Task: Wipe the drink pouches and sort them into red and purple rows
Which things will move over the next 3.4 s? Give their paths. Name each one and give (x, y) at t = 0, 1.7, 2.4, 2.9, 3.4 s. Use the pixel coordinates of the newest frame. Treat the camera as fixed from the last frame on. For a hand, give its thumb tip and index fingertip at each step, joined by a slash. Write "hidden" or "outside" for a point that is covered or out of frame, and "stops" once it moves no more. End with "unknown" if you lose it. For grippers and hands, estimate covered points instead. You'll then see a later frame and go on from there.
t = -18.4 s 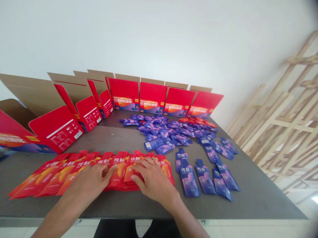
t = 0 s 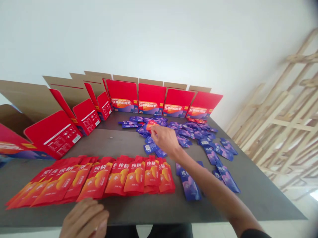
red drink pouch: (152, 126) (128, 170) hidden hidden hidden
red drink pouch: hidden hidden (191, 120) (193, 118) (148, 144)
right hand: (154, 132)/(153, 133) (123, 163)/(125, 155) (186, 119)/(190, 119) (190, 117)/(191, 119) (151, 152)/(150, 157)

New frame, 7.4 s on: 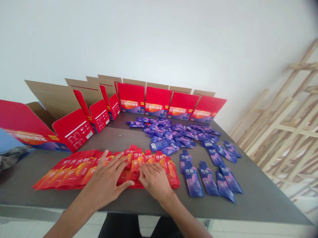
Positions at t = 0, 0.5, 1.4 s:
left hand: (134, 181)/(129, 164) (124, 181)/(123, 179) (131, 180)/(137, 171)
right hand: (143, 171)/(139, 173) (141, 177)/(139, 179) (151, 164)/(147, 159)

